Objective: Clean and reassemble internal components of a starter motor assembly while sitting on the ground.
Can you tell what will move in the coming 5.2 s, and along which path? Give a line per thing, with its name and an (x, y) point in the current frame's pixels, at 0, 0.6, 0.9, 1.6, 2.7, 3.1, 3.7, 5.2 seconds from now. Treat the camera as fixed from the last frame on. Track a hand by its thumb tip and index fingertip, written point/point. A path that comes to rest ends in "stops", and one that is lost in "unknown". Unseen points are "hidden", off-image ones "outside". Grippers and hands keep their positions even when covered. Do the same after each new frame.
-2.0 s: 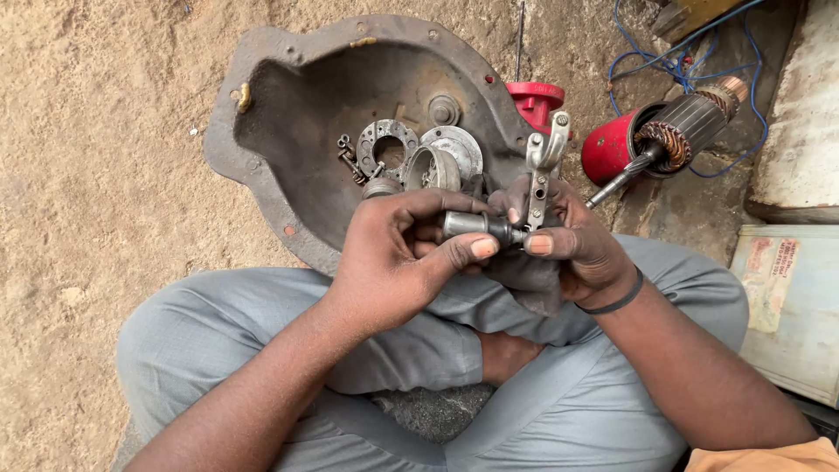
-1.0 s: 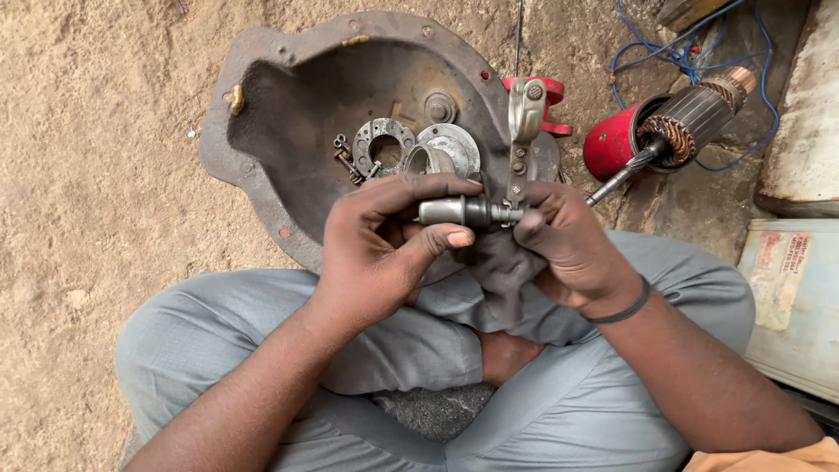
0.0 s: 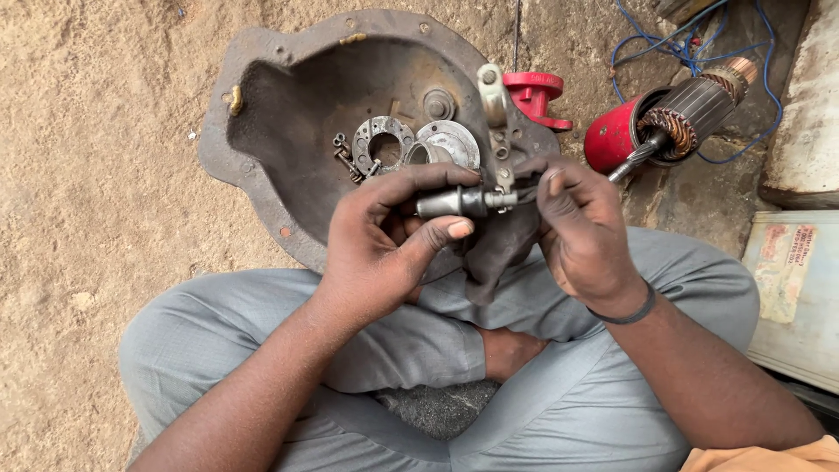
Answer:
metal solenoid plunger with forked lever: (485, 197) (485, 200) (493, 204) (495, 209) (318, 110) (320, 140) (322, 127) (346, 176)
dark grey rag: (505, 240) (555, 167) (541, 164) (520, 173) (666, 128) (593, 147) (621, 134) (583, 193)
starter drive pinion gear: (373, 190) (373, 190) (373, 190) (373, 190) (373, 190) (373, 190) (373, 190) (415, 193)
left hand: (469, 231)/(468, 178) (474, 236)/(474, 184) (478, 238)/(481, 188) (478, 242)/(483, 191) (334, 134)/(311, 111) (330, 145)/(322, 131) (358, 154)/(348, 134) (382, 167)/(397, 187)
right hand: (551, 178)/(517, 172) (626, 145)/(594, 133) (544, 185)/(560, 134) (531, 181)/(540, 156) (762, 111)/(729, 97) (645, 113)/(646, 113) (690, 98)/(678, 87) (598, 198)/(622, 185)

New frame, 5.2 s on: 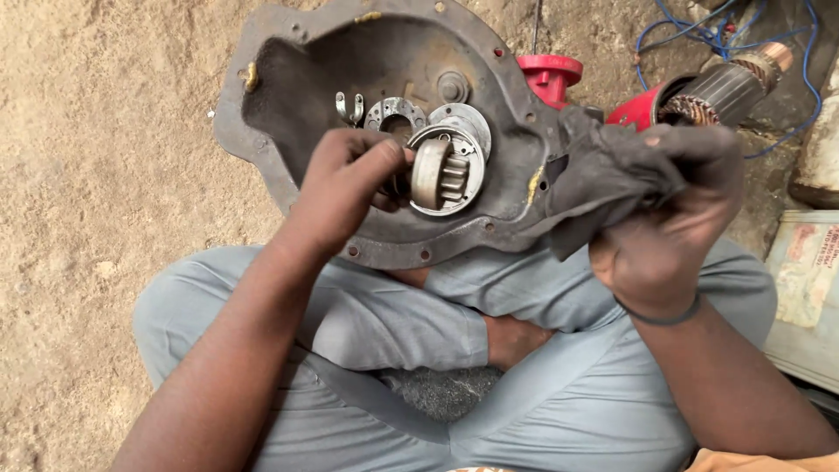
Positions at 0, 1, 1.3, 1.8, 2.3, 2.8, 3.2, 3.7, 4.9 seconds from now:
dark grey rag: (606, 177) (504, 227) (543, 201) (559, 165) (537, 186) (556, 184) (546, 183) (472, 282) (475, 176)
starter drive pinion gear: (431, 174) (468, 213) (487, 206) (488, 201) (485, 217) (456, 205) (460, 212) (485, 228) hidden
left hand: (398, 147)/(413, 168) (472, 220)/(482, 197) (463, 179)/(466, 185) (491, 205)/(463, 181) (474, 215)/(457, 182) (461, 175)/(448, 183) (449, 184)/(446, 170) (475, 227)/(475, 180) (443, 163)/(447, 183)
right hand: (621, 183)/(648, 169) (468, 264)/(521, 218) (484, 250)/(522, 205) (515, 165)/(510, 164) (538, 150)/(533, 149) (438, 243)/(461, 210) (481, 175)/(478, 167) (492, 174)/(457, 188) (443, 199)/(462, 193)

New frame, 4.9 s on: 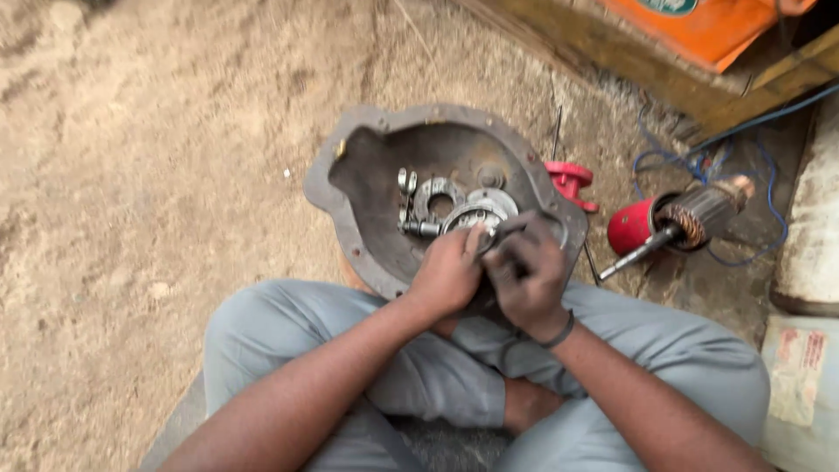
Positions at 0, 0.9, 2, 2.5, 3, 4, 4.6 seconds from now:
dark grey rag: (511, 239) (512, 338) (515, 296) (523, 289) (505, 331) stops
left hand: (481, 228)/(479, 246) (538, 275)/(518, 243) (511, 236)/(492, 232) (515, 238)/(494, 231) (535, 279)/(514, 243) (531, 275)/(523, 248) (526, 266)/(523, 248)
right hand: (484, 252)/(497, 251) (541, 220)/(509, 249) (472, 307)/(511, 258) (500, 264)/(534, 246) (552, 220)/(501, 221) (561, 226)/(505, 237) (559, 238)/(504, 243)

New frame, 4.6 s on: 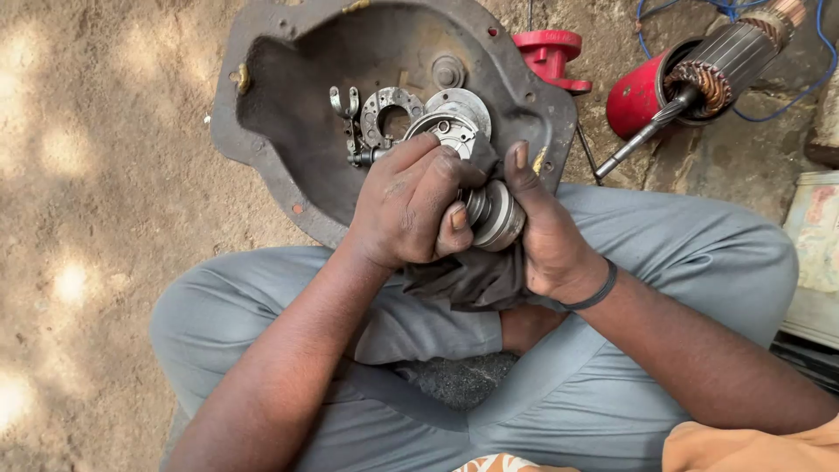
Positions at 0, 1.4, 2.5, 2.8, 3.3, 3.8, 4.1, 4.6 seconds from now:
dark grey rag: (475, 278) (481, 268) (496, 212) (504, 173) (556, 174) (503, 258) (488, 263) (477, 258)
starter drive pinion gear: (490, 215) (485, 216) (411, 203) (424, 206) (445, 204) (446, 230) (447, 226) (447, 221)
left hand: (475, 205)/(470, 178) (472, 193)/(456, 175) (366, 148)/(438, 181) (376, 149)/(445, 181) (406, 155)/(441, 201) (406, 175)/(462, 189) (414, 180)/(463, 195) (431, 192)/(456, 193)
right hand: (520, 149)/(457, 168) (501, 164)/(490, 164) (535, 128)/(517, 154) (523, 110)/(517, 128) (525, 190)/(509, 158) (480, 269)/(477, 234) (464, 263)/(484, 254) (472, 273)/(485, 253)

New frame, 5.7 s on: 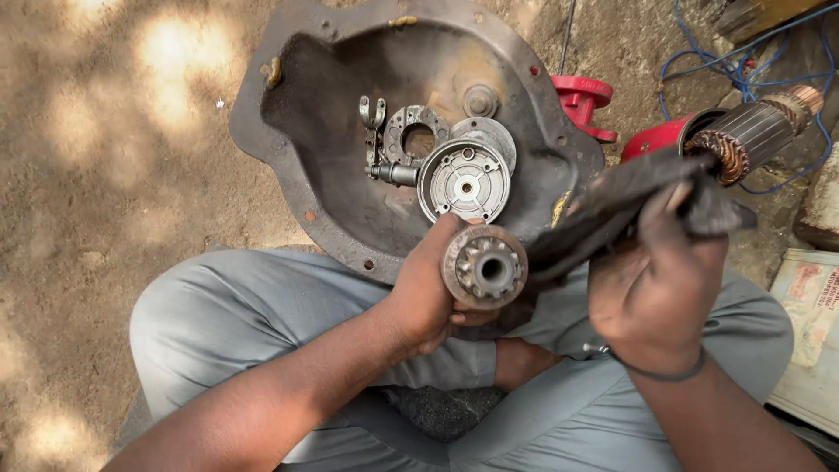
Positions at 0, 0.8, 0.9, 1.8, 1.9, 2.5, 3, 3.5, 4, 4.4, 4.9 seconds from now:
dark grey rag: (616, 210) (494, 280) (493, 281) (519, 252) (532, 247) (499, 294) (489, 292) (488, 288) (487, 281) (479, 283) (475, 285)
starter drive pinion gear: (485, 267) hidden hidden (474, 243) (460, 229) (457, 242) (459, 238) (462, 230) (445, 215) (447, 223) (453, 219)
left hand: (464, 225)/(500, 256) (467, 231)/(490, 245) (470, 249)/(473, 239) (451, 215)/(443, 216) (423, 188)/(457, 209) (422, 199)/(453, 208) (445, 218)/(433, 203) (412, 200)/(449, 206) (414, 182)/(445, 205) (414, 184)/(450, 201) (409, 188)/(444, 195)
right hand: (654, 206)/(647, 196) (526, 290)/(532, 262) (511, 303)/(515, 265) (543, 211)/(537, 187) (556, 207)/(536, 188) (478, 271)/(464, 202) (496, 226)/(471, 207) (495, 191)/(471, 199) (508, 205)/(465, 185) (474, 207)/(458, 194) (491, 181)/(466, 191)

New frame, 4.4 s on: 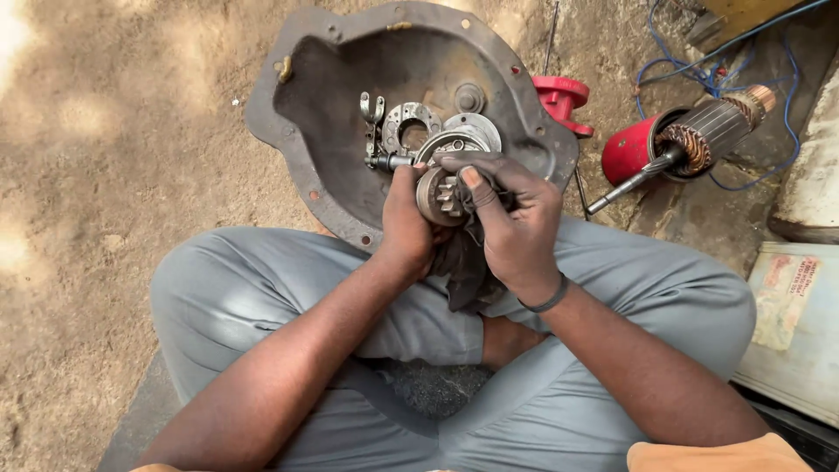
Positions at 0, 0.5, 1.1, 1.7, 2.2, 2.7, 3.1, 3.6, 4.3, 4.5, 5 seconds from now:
dark grey rag: (472, 243) (469, 246) (496, 217) (611, 173) (455, 157) (462, 193) (461, 190) (464, 190) (503, 157) (479, 188) (511, 162)
starter drive pinion gear: (443, 195) (449, 194) (449, 198) (462, 213) (445, 190) (440, 183) (435, 190) (442, 187) (461, 195) (449, 189) (453, 188)
left hand: (413, 164)/(446, 179) (409, 170)/(441, 177) (429, 163)/(455, 204) (441, 170)/(471, 202) (412, 168)/(440, 205) (410, 182)/(436, 211) (411, 183)/(431, 210) (414, 178)/(441, 208) (420, 177)/(449, 213) (419, 173)/(438, 214) (416, 176)/(439, 210)
right hand: (466, 172)/(452, 162) (481, 150)/(459, 160) (535, 140)/(502, 131) (705, 127)/(680, 108) (459, 182)/(463, 125) (458, 161)/(462, 145) (450, 163)/(462, 160) (457, 161)/(474, 160) (542, 130)/(518, 117) (457, 191)/(468, 147) (560, 102)/(545, 139)

